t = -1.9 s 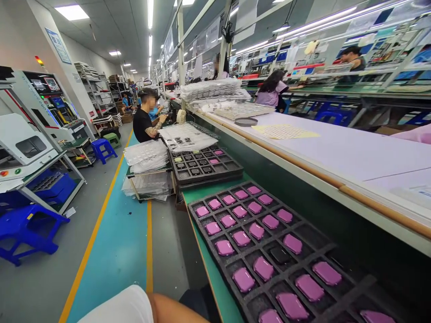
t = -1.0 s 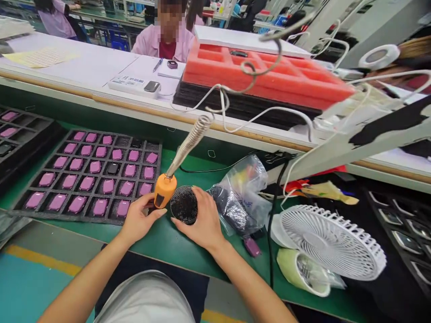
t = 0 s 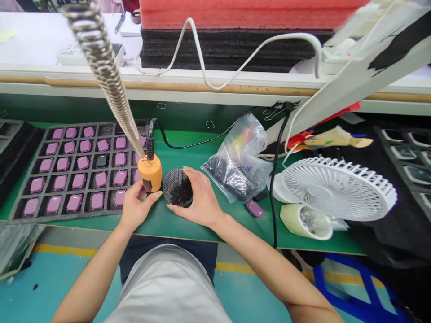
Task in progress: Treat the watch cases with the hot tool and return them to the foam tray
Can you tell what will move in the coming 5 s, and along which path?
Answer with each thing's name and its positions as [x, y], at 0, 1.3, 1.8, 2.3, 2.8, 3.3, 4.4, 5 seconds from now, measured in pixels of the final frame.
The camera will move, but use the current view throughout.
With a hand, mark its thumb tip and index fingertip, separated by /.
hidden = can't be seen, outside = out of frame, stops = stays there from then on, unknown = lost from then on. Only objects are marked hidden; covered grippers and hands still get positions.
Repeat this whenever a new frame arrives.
round perforated screw dish: [178, 188] [181, 189] [183, 193] [184, 199] [185, 199] [185, 200] [177, 196] [177, 196]
white watch case: hidden hidden hidden hidden hidden hidden [141, 197] [133, 190]
left hand: [160, 191]/[155, 183] [160, 193]/[154, 184] [159, 193]/[154, 183] [161, 193]/[156, 182] [161, 194]/[156, 183] [161, 194]/[156, 182] [136, 204]/[134, 201] [138, 194]/[131, 191]
right hand: [172, 201]/[182, 169] [175, 205]/[183, 173] [181, 210]/[181, 180] [186, 204]/[182, 179] [189, 197]/[186, 178] [192, 204]/[188, 181] unknown

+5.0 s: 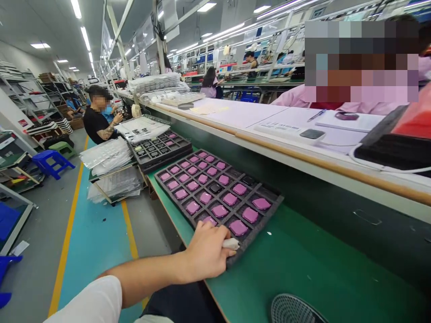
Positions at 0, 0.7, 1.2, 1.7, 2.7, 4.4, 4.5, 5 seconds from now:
white watch case: [231, 243] [246, 295] [250, 297] [247, 316] outside outside outside outside
left hand: [233, 252]/[228, 241] [242, 308]/[260, 302] outside outside outside outside outside outside

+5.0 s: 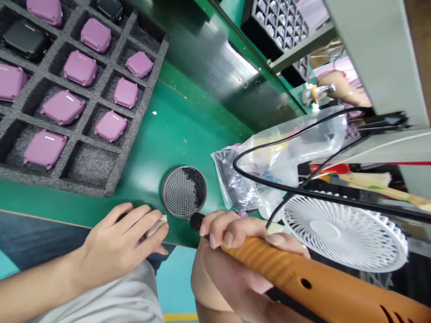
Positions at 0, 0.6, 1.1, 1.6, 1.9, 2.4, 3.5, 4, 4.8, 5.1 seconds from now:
orange electric screwdriver tool: [303, 280] [293, 273] [247, 273] [236, 269] [229, 272] [219, 271] [289, 268] [256, 281] [228, 272] [237, 276]
left hand: [160, 241]/[165, 227] [163, 239]/[169, 228] [163, 238]/[169, 228] [162, 239]/[168, 227] [163, 239]/[167, 227] [164, 240]/[168, 226] [153, 234]/[167, 232] [160, 237]/[169, 230] stops
right hand: outside/[277, 241] outside/[273, 239] [245, 319]/[238, 273] [256, 300]/[213, 268] [248, 300]/[207, 270] [229, 296]/[189, 269] outside/[271, 233] outside/[276, 277] [259, 293]/[220, 274] [262, 295]/[223, 266]

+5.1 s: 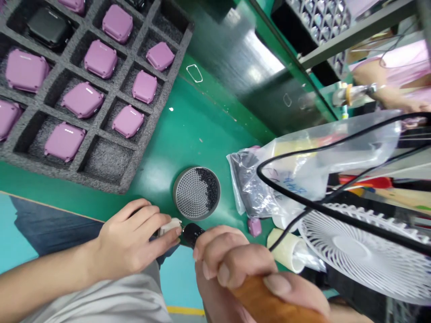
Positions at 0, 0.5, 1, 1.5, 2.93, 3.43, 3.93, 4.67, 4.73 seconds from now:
orange electric screwdriver tool: [266, 301] [340, 306] [337, 307] [283, 298] hidden hidden outside [352, 312] [354, 320]
white watch case: [170, 227] [167, 225] [168, 226] [170, 226] [125, 176] [110, 163] stops
purple watch case: [65, 142] [65, 142] [65, 142] [65, 142] [65, 142] [60, 135] [114, 178] [167, 220] [169, 222]
left hand: [170, 235]/[177, 232] [168, 237]/[178, 226] [167, 238]/[178, 232] [171, 240]/[178, 230] [133, 187]/[126, 175] [68, 149]/[52, 118] unknown
right hand: outside/[250, 287] outside/[317, 263] outside/[328, 272] outside/[306, 290] unknown

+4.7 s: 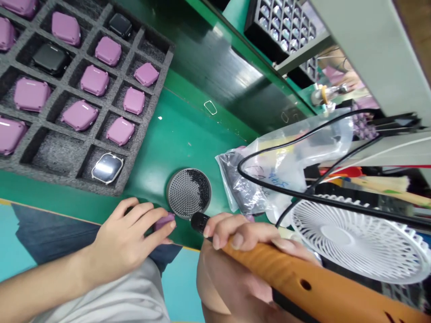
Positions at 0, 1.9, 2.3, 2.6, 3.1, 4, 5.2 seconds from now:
orange electric screwdriver tool: [306, 280] [299, 284] [285, 272] [271, 276] [247, 272] [236, 279] [264, 263]
left hand: [166, 234]/[174, 224] [160, 240]/[173, 227] [158, 239]/[172, 228] [167, 245]/[174, 230] [168, 242]/[175, 229] [169, 239]/[173, 230] [163, 234]/[174, 227]
right hand: outside/[283, 247] outside/[276, 246] outside/[265, 237] [290, 284]/[275, 252] [278, 315]/[268, 267] [256, 279]/[207, 260] [275, 272]/[260, 242]

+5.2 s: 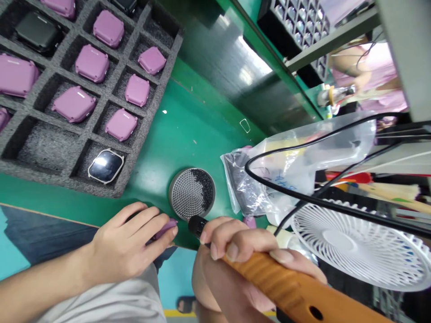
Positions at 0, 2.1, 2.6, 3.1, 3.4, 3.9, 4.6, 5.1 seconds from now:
orange electric screwdriver tool: [290, 287] [255, 300] [305, 291] [298, 286] [275, 302] [254, 286] [280, 316] hidden
purple watch case: [166, 229] [166, 227] [164, 229] [165, 229] [166, 227] [167, 227] [166, 227] [97, 186]
left hand: [164, 237]/[176, 231] [164, 236]/[173, 232] [167, 243]/[172, 228] [166, 241]/[174, 231] [167, 239]/[177, 230] [163, 237]/[176, 230] [165, 241]/[174, 231] [98, 193]/[93, 181]
right hand: [302, 297]/[285, 263] [275, 306]/[225, 278] outside/[287, 253] [340, 320]/[279, 252] outside/[310, 306] [283, 301]/[263, 288] [305, 314]/[275, 277] unknown

